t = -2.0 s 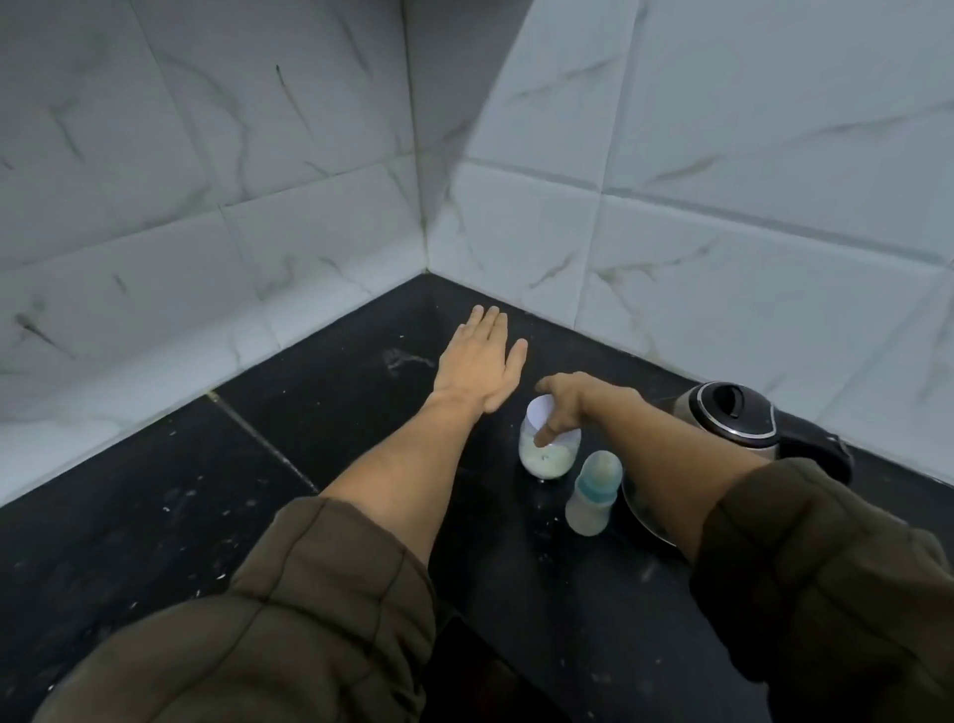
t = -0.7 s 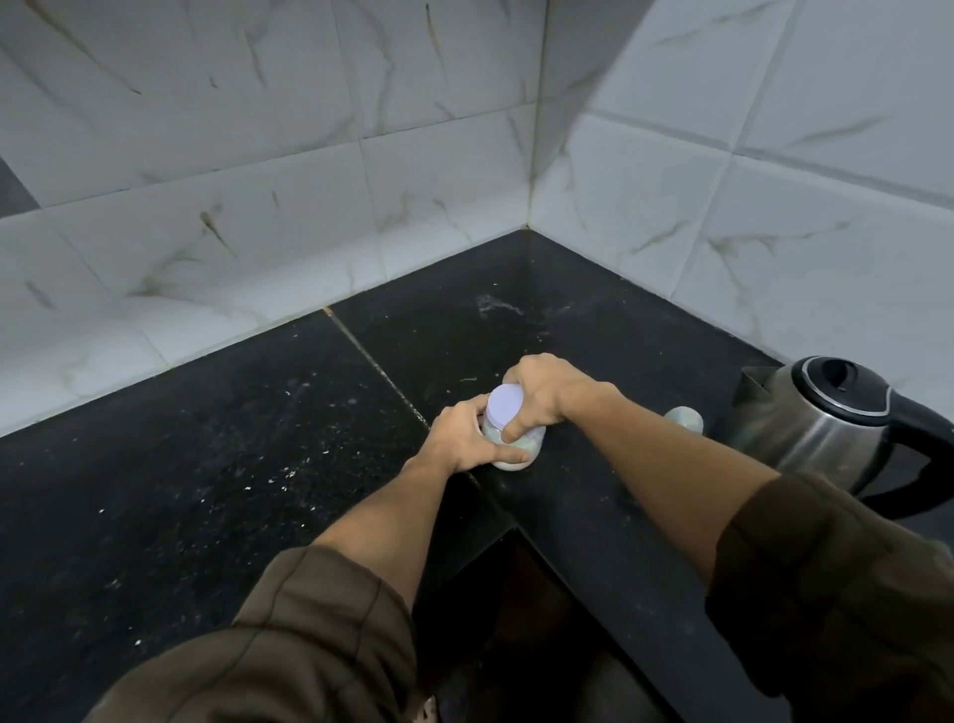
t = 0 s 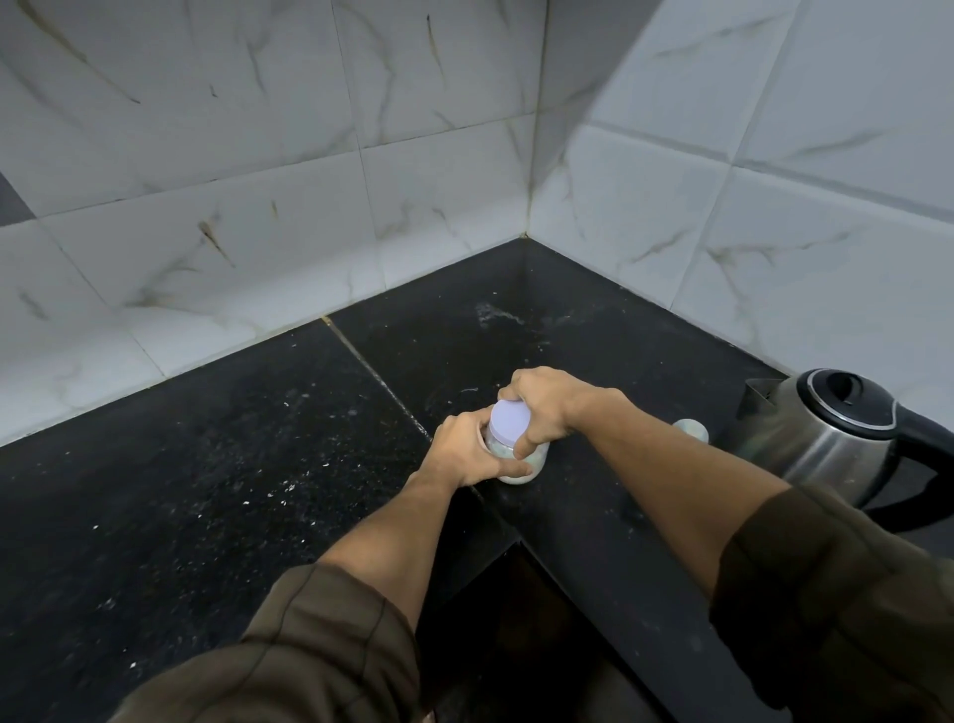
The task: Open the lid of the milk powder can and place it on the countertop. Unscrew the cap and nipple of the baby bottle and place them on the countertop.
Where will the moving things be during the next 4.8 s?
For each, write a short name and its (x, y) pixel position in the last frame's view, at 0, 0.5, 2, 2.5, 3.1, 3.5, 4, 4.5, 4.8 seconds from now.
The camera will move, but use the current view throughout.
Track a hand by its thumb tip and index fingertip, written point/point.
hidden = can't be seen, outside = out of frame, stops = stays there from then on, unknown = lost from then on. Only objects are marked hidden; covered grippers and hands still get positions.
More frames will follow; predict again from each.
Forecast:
glass jar of milk powder: (519, 458) (518, 457) (518, 454) (519, 441) stops
lavender jar lid: (510, 420) (514, 426) (513, 421) (530, 356) (477, 365) (458, 395) (471, 402) stops
left hand: (529, 472)/(509, 432) (527, 473)/(507, 433) (530, 468)/(509, 429) (532, 476)/(516, 425) (431, 371)/(410, 367) (427, 368)/(417, 370) (471, 338)/(458, 333) (661, 345)/(653, 319) (671, 420)/(676, 383)
right hand: (518, 456)/(511, 413) (536, 452)/(496, 417) (531, 444)/(503, 405) (524, 389)/(529, 339) (473, 388)/(494, 366) (457, 418)/(477, 387) (500, 369)/(517, 361) (700, 322)/(704, 330) (719, 392)/(711, 386)

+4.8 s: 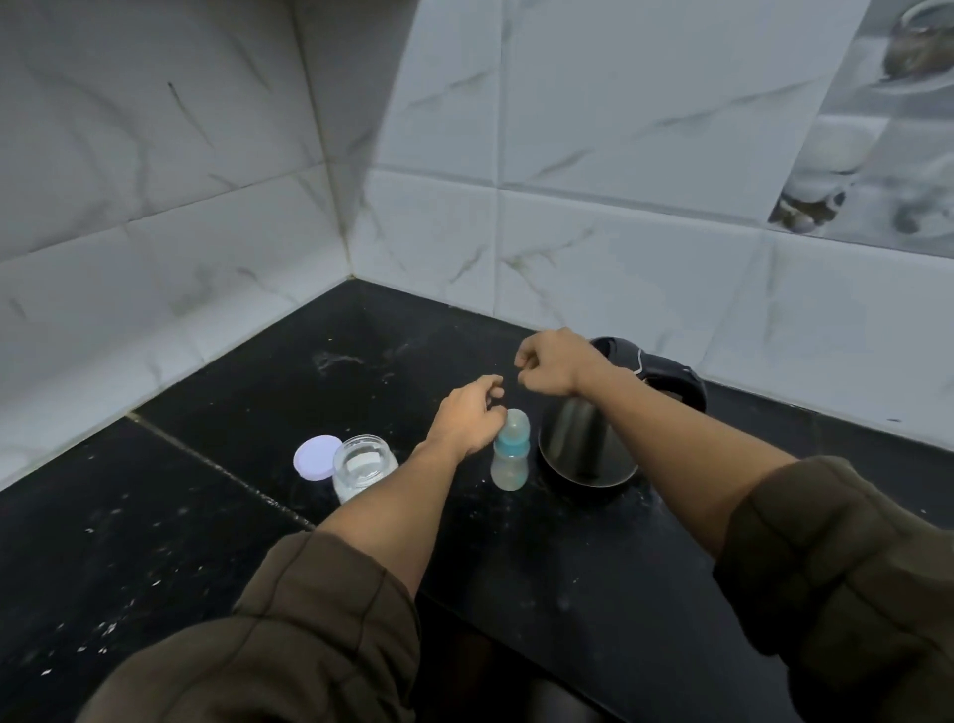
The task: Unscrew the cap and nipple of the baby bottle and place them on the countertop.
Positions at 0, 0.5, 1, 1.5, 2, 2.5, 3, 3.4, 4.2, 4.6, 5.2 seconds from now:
clear domed bottle cap: (514, 425) (508, 425) (503, 430) (510, 408) (560, 495) (572, 535) (572, 527) stops
bottle nipple with teal ring: (513, 443) (513, 443) (513, 443) (513, 443) (513, 443) (513, 443) (494, 434) stops
left hand: (498, 415)/(497, 381) (524, 470)/(507, 442) (522, 468)/(511, 454) (519, 463)/(503, 438) (523, 462)/(502, 435) (526, 478)/(502, 440) (521, 471)/(503, 442) stops
right hand: (522, 380)/(518, 377) (506, 443)/(508, 419) (496, 453)/(508, 428) (507, 424)/(503, 397) (563, 518)/(560, 487) (551, 528)/(555, 477) (485, 449)/(514, 430) (492, 450)/(512, 431) (491, 447)/(503, 424) (494, 447)/(495, 413) (504, 448)/(490, 414)

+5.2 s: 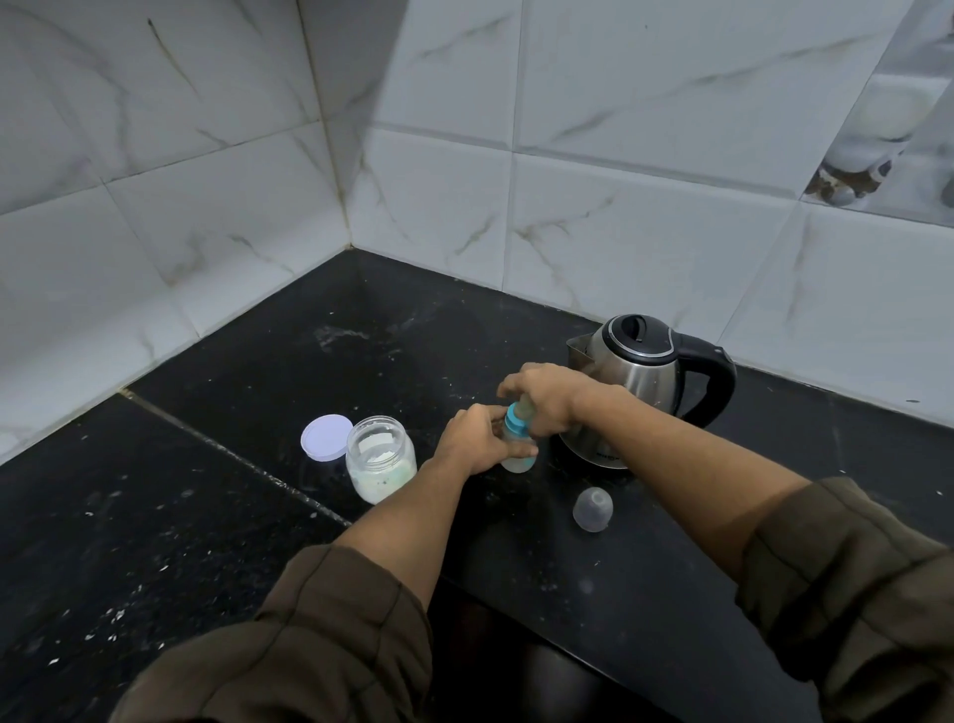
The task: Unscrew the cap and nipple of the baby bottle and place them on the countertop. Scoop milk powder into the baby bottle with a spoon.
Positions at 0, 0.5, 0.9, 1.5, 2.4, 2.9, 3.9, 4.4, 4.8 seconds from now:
bottle nipple with teal ring: (517, 417) (516, 418) (517, 415) (518, 416) (516, 417) (529, 397) (547, 536) stops
left hand: (534, 454)/(519, 429) (533, 454)/(518, 427) (532, 453)/(521, 431) (531, 452)/(519, 431) (532, 455)/(516, 428) (544, 464)/(508, 416) (528, 405)/(490, 393) (532, 431)/(484, 388) (526, 464)/(515, 419)
right hand: (525, 430)/(507, 394) (529, 422)/(515, 411) (509, 428)/(528, 403) (507, 420)/(531, 405) (527, 428)/(510, 411) (531, 416)/(533, 387) (561, 551)/(550, 514) (602, 362)/(628, 387) (683, 319)/(691, 326)

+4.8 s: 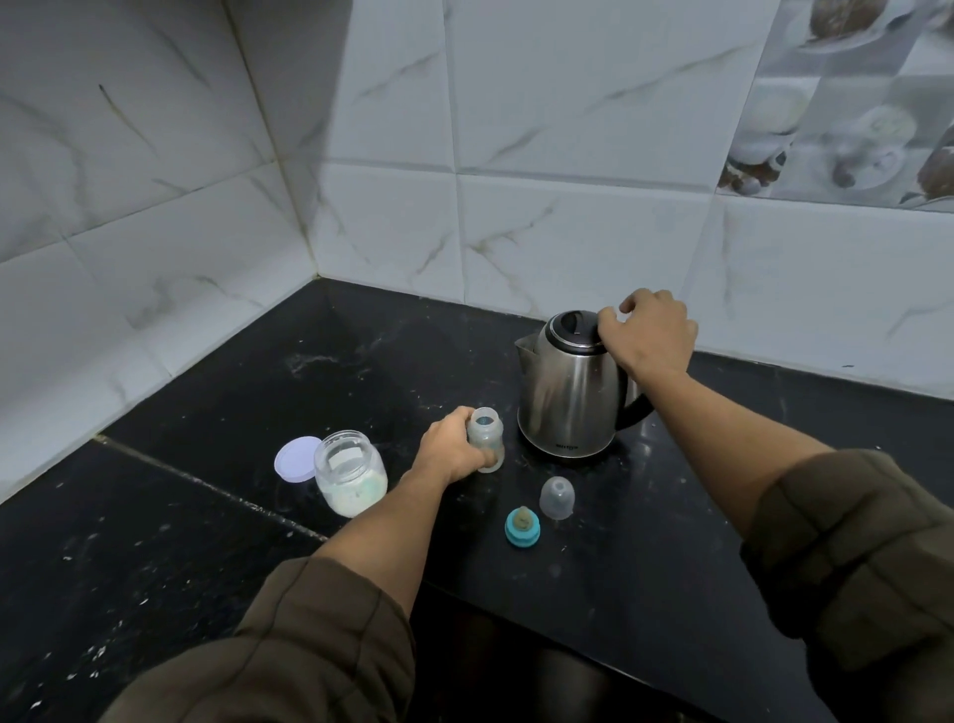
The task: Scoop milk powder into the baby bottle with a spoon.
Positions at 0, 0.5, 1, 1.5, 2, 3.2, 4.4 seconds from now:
glass jar of milk powder: (350, 474) (350, 474) (350, 474) (350, 474) (350, 474) (340, 405) (341, 414)
clear baby bottle: (486, 440) (498, 435) (460, 438) stops
left hand: (491, 461)/(478, 421) (500, 452)/(484, 420) (482, 416)/(453, 374) (301, 393)/(303, 374) (326, 452)/(298, 421) (355, 433)/(320, 374) (369, 443)/(342, 395)
right hand: (614, 310)/(626, 316) (614, 315)/(633, 342) (567, 288)/(581, 266) (360, 403)/(370, 400) (375, 422)/(367, 430) (348, 436)/(355, 436) (375, 404)/(365, 400)

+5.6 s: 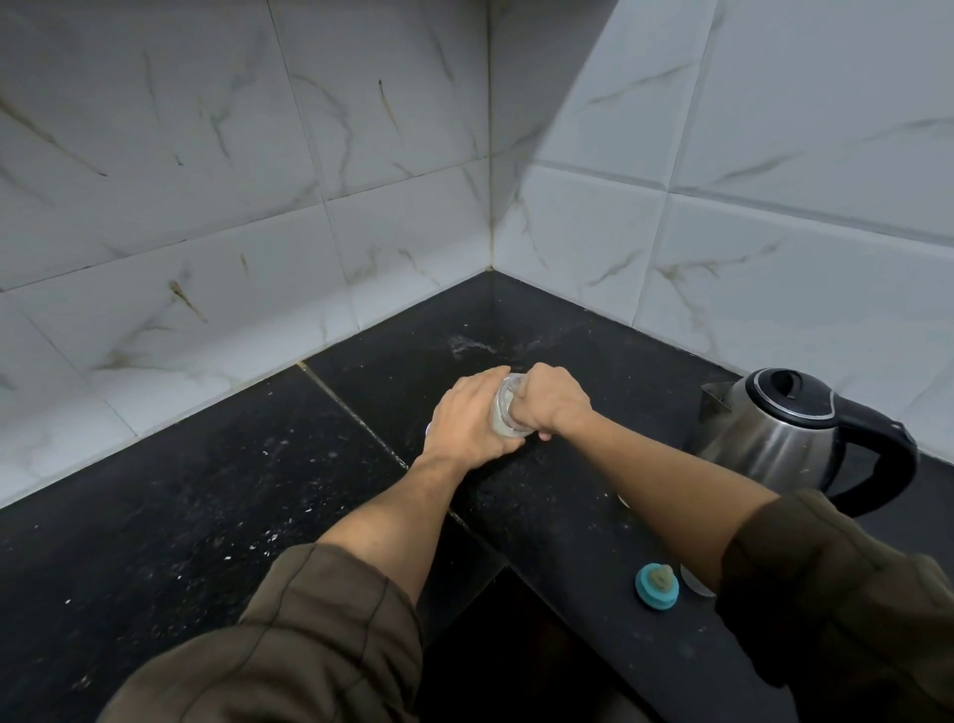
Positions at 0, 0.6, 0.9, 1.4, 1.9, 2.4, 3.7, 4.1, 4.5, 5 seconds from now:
glass jar of milk powder: (507, 405) (495, 391) (496, 392) (495, 396) (498, 402) (490, 423) (483, 459) stops
clear baby bottle: (639, 492) (639, 492) (639, 492) (639, 492) (639, 492) (639, 492) (639, 492) (648, 474) (637, 449) (594, 405)
small pale green scoop: hidden (510, 391) (509, 391) (512, 382) (514, 397) (512, 411) (603, 366) (652, 377) (652, 389) (618, 388)
left hand: (526, 437)/(509, 388) (516, 429)/(487, 374) (518, 427)/(489, 375) (517, 431)/(486, 377) (521, 438)/(489, 382) (515, 459)/(474, 410) (626, 454)/(547, 360) (668, 501)/(619, 437) (656, 468)/(628, 440) (609, 429)/(588, 397)
right hand: (530, 408)/(529, 410) (529, 390)/(524, 400) (522, 392)/(517, 395) (525, 389)/(522, 389) (528, 397)/(526, 398) (527, 412)/(531, 418) (621, 369)/(622, 376) (670, 383)/(669, 391) (671, 393)/(670, 401) (633, 395)/(631, 402)

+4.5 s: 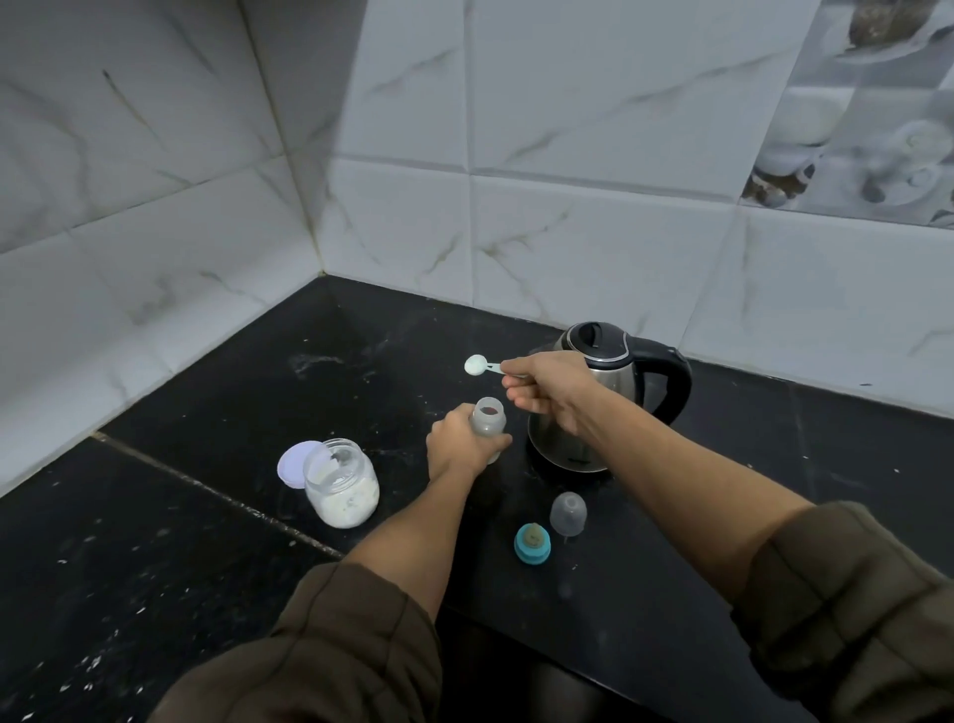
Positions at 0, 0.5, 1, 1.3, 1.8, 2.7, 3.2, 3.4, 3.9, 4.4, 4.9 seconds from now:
clear baby bottle: (487, 426) (437, 397) (441, 401) (442, 398) (450, 442) (451, 473) stops
small pale green scoop: (486, 367) (455, 374) (455, 378) (457, 375) (462, 377) (452, 346) (334, 446) (332, 466) (331, 468) hidden hidden
left hand: (510, 437)/(483, 418) (460, 413)/(435, 388) (466, 410)/(437, 384) (467, 412)/(438, 386) (480, 457)/(452, 432) (375, 356)/(357, 356) (257, 357)/(233, 360) (258, 374)/(234, 376) (275, 375)/(248, 376) (362, 339)/(338, 322) (470, 347)/(454, 346)
right hand: (503, 367)/(504, 374) (471, 377)/(470, 384) (474, 387)/(480, 389) (477, 390)/(484, 391) (484, 384)/(484, 390) (465, 354)/(466, 361) (350, 431)/(342, 440) (342, 450)/(339, 458) (351, 458)/(357, 464) (391, 349)/(388, 343) (569, 318)/(569, 307)

